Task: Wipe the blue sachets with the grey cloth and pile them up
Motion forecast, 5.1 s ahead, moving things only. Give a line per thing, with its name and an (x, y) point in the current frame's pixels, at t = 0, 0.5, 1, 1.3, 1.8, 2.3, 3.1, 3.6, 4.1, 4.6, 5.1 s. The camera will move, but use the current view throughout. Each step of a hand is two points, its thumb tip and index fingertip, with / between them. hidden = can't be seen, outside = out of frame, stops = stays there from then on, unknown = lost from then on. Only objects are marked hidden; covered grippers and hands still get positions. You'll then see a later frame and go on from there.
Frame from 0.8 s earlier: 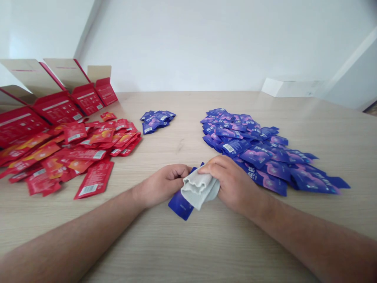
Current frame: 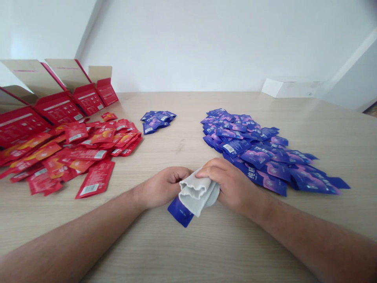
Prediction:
grey cloth: (199, 193) (202, 182) (191, 210) (191, 207) (184, 226) (193, 199) (198, 193) (190, 226) (210, 175) (213, 174) (215, 178)
blue sachet: (183, 205) (187, 201) (189, 181) (190, 179) (188, 182) (192, 175) (183, 206) (189, 184) (184, 167) (189, 166) (191, 169)
left hand: (197, 189)/(194, 193) (198, 187)/(196, 192) (193, 183)/(185, 187) (192, 180)/(185, 185) (191, 178)/(185, 182) (192, 177)/(185, 182) (199, 188)/(196, 191) (193, 177)/(185, 183) (182, 160)/(176, 164) (181, 170)/(184, 170) (182, 175)/(188, 175)
right hand: (206, 183)/(197, 176) (209, 179)/(200, 173) (200, 195)/(192, 191) (199, 195)/(191, 192) (193, 209)/(186, 206) (199, 193)/(191, 188) (207, 181)/(198, 175) (196, 210)/(189, 208) (204, 178)/(199, 171) (204, 175)/(202, 170) (205, 177)/(204, 175)

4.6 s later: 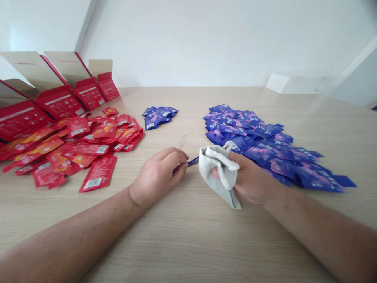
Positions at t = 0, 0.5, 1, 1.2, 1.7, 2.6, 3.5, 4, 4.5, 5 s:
grey cloth: (219, 171) (219, 174) (222, 170) (222, 172) (225, 189) (215, 168) (200, 188) (193, 206) (194, 204) (192, 202)
blue sachet: (193, 162) (195, 166) (196, 165) (196, 165) (190, 188) (189, 184) (188, 196) (188, 183) (191, 177) (193, 174)
left hand: (185, 166)/(187, 167) (186, 172)/(192, 172) (184, 174)/(191, 172) (185, 176)/(193, 174) (190, 168)/(193, 170) (193, 169)/(188, 173) (196, 175)/(193, 179) (196, 177)/(193, 179) (197, 174)/(192, 178) (198, 172)/(192, 176)
right hand: (209, 172)/(207, 167) (209, 173)/(208, 171) (215, 170)/(212, 166) (213, 171)/(210, 169) (213, 205)/(213, 200) (220, 166)/(212, 161) (205, 185)/(198, 181) (202, 195)/(192, 191) (202, 195)/(193, 194) (201, 197)/(192, 194)

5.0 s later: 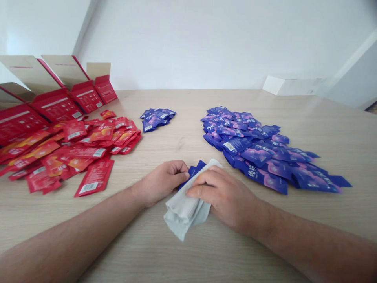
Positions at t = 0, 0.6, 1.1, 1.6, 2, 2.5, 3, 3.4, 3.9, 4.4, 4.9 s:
grey cloth: (187, 207) (187, 212) (189, 204) (185, 232) (186, 228) (192, 200) (187, 218) (188, 215) (196, 189) (192, 202) (191, 202)
blue sachet: (188, 178) (187, 180) (189, 176) (187, 186) (187, 186) (190, 176) (186, 186) (186, 185) (184, 199) (189, 179) (191, 176)
right hand: (196, 202)/(187, 199) (195, 204)/(186, 201) (198, 199)/(188, 195) (194, 215)/(185, 213) (196, 210)/(187, 208) (200, 197)/(190, 192) (198, 204)/(188, 200) (200, 199)/(189, 196) (204, 185)/(193, 180) (202, 191)/(191, 188) (201, 193)/(191, 190)

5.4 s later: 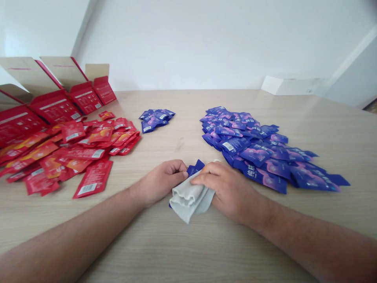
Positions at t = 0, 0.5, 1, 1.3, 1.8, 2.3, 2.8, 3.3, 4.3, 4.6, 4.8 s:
grey cloth: (191, 197) (185, 228) (188, 207) (186, 218) (190, 196) (183, 223) (193, 192) (195, 190) (193, 192) (190, 198) (182, 226)
blue sachet: (191, 173) (187, 182) (188, 176) (187, 179) (191, 170) (188, 180) (186, 193) (184, 204) (182, 202) (192, 172) (187, 183)
right hand: (201, 192)/(190, 188) (194, 211)/(185, 208) (198, 199)/(188, 194) (197, 203)/(186, 199) (199, 192)/(188, 186) (194, 206)/(184, 201) (203, 185)/(192, 179) (205, 182)/(194, 175) (203, 187)/(192, 180) (199, 193)/(188, 188) (193, 210)/(183, 204)

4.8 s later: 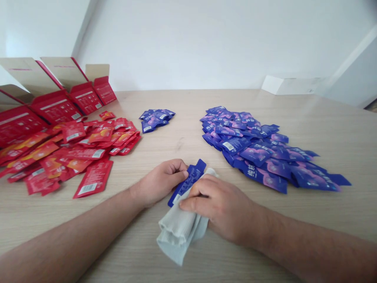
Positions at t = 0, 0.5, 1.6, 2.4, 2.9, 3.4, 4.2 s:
grey cloth: (182, 226) (190, 200) (184, 225) (198, 188) (199, 191) (208, 194) (209, 193)
blue sachet: (187, 183) (190, 173) (187, 183) (150, 108) (151, 113) (153, 118) (153, 118)
blue sachet: hidden hidden hidden hidden hidden (237, 127) (240, 118)
left hand: (192, 174)/(187, 178) (192, 173)/(187, 177) (191, 173)/(185, 177) (152, 98)/(151, 99) unknown
right hand: (193, 210)/(183, 204) (199, 196)/(188, 191) (195, 210)/(184, 204) (211, 179)/(196, 172) (212, 180)/(199, 175) (222, 184)/(208, 178) (222, 185)/(209, 179)

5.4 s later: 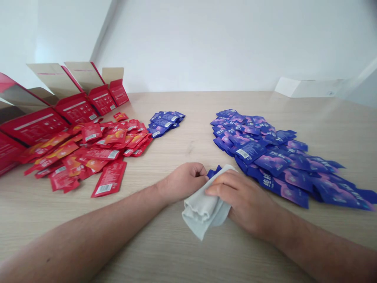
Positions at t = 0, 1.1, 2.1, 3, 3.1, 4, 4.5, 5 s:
grey cloth: (205, 208) (208, 213) (209, 210) (212, 195) (212, 198) (208, 219) (213, 196) (210, 206)
blue sachet: (211, 175) (202, 186) (204, 184) (210, 173) (211, 173) (203, 187) (211, 174) (209, 178)

